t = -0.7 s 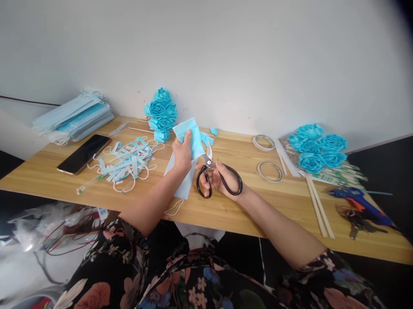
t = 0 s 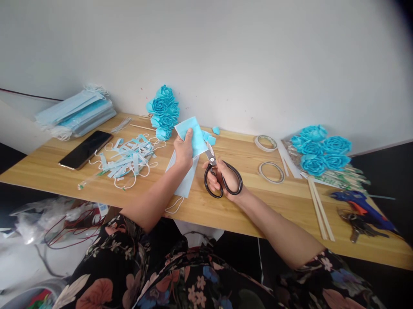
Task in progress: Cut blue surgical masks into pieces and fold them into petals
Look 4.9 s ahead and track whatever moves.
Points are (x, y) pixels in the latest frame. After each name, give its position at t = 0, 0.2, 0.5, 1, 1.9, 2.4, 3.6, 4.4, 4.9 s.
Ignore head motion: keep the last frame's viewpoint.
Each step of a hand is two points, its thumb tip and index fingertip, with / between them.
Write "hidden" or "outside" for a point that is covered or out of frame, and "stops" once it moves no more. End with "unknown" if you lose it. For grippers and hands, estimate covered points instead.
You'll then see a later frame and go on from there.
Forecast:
black-handled scissors: (216, 167) (215, 168) (215, 168) (215, 167) (218, 166) (218, 166) (221, 166) (228, 160) (228, 160)
blue mask piece without ear loops: (192, 136) (192, 136) (191, 136) (193, 137) (199, 140) (197, 139) (202, 142) stops
left hand: (192, 126)/(192, 130) (191, 126)/(191, 130) (192, 125)/(191, 130) (194, 128)/(193, 131) (199, 129)/(198, 134) (197, 129)/(197, 133) (206, 133)/(206, 138) (214, 139)/(211, 137) (211, 137)/(210, 134)
right hand: (218, 155)/(204, 169) (217, 155)/(205, 169) (220, 155)/(203, 168) (225, 153)/(211, 179) (222, 152)/(209, 168) (226, 152)/(206, 162) (229, 149)/(216, 177) (231, 146)/(222, 169) (238, 143)/(217, 162)

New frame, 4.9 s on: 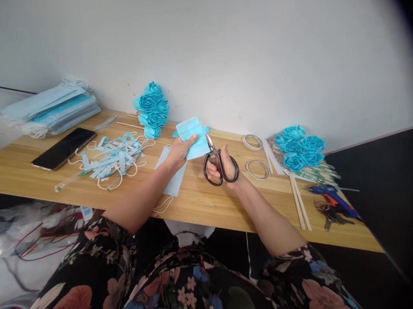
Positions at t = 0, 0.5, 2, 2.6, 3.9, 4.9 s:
blue mask piece without ear loops: (194, 138) (197, 141) (194, 142) (199, 145) stops
left hand: (200, 135)/(200, 133) (203, 140)/(202, 136) (198, 133)/(199, 134) (203, 137)/(202, 139) stops
right hand: (225, 141)/(205, 159) (226, 139)/(208, 162) (222, 143)/(203, 162) (221, 145)/(206, 158) (227, 144)/(204, 147) (225, 143)/(208, 143)

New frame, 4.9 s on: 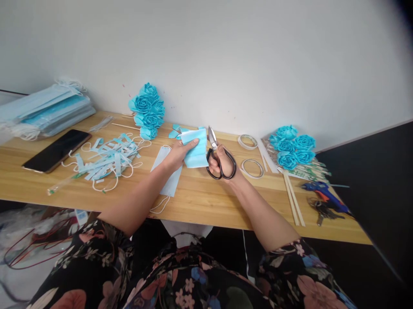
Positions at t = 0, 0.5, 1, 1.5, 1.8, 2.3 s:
black-handled scissors: (217, 154) (227, 150) (228, 152) (235, 154) stops
blue mask piece without ear loops: (195, 148) (191, 143) (195, 148) (206, 160) (211, 142) (210, 143)
left hand: (200, 139)/(199, 138) (195, 133)/(194, 133) (202, 139)/(199, 138) (211, 158)/(199, 164) (201, 141)/(197, 147) (198, 137)/(190, 150)
right hand: (220, 142)/(203, 142) (216, 151)/(229, 133) (228, 151)/(230, 140) (212, 148)/(210, 151) (228, 138)/(226, 142) (227, 138)/(223, 145)

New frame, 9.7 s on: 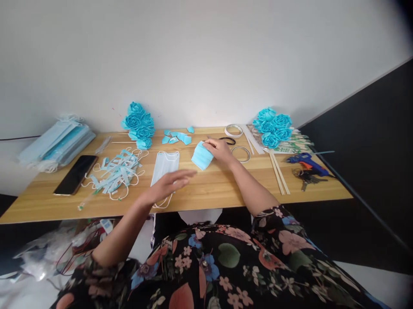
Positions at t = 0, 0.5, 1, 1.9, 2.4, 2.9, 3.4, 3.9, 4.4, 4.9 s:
black-handled scissors: (224, 141) (224, 141) (224, 141) (217, 146) (214, 149) stops
blue mask piece without ear loops: (203, 155) (203, 151) (196, 144) (184, 144) (185, 145) (184, 145) (193, 150) (192, 146) (192, 143) (193, 140)
thin tape roll: (241, 154) (241, 154) (241, 154) (241, 154) (241, 154) (241, 166) (248, 164) stops
left hand: (188, 182)/(196, 174) (202, 151)/(198, 151) (185, 138)/(182, 145) (183, 139)/(182, 143) (183, 140)/(182, 143) (183, 140)/(181, 143) (190, 143)/(189, 147) (186, 139)/(187, 143) (183, 138)/(183, 142) (184, 139)/(184, 141)
right hand: (203, 144)/(205, 149) (209, 138)/(208, 143) (205, 141)/(209, 145) (217, 150)/(216, 143) (213, 152)/(213, 144) (244, 157)/(237, 153) (207, 147)/(200, 143) (203, 129)/(191, 139) (203, 136)/(196, 138) (202, 140)/(205, 131)

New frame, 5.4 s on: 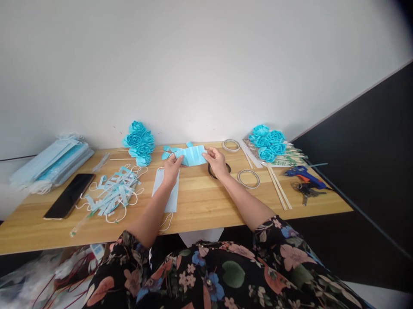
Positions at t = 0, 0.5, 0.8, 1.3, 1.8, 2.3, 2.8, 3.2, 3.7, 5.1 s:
blue mask piece without ear loops: (193, 155) (193, 156) (196, 155) (197, 156) (196, 156) (196, 156) (196, 158) (193, 161) (196, 164) (197, 162)
left hand: (184, 155)/(184, 155) (186, 156)/(187, 156) (188, 157)/(187, 157) (188, 159)/(186, 159) (188, 159)/(186, 156) (185, 155)/(183, 163) (190, 159)/(189, 158) (190, 158)/(189, 158) (193, 162)/(191, 162) (190, 160)/(189, 163)
right hand: (203, 153)/(204, 149) (206, 151)/(207, 152) (209, 149)/(209, 151) (209, 150)/(209, 146) (209, 150)/(207, 147) (210, 149)/(208, 151) (206, 151)/(205, 150) (201, 156)/(198, 148) (198, 163)/(194, 155) (198, 163)/(195, 149)

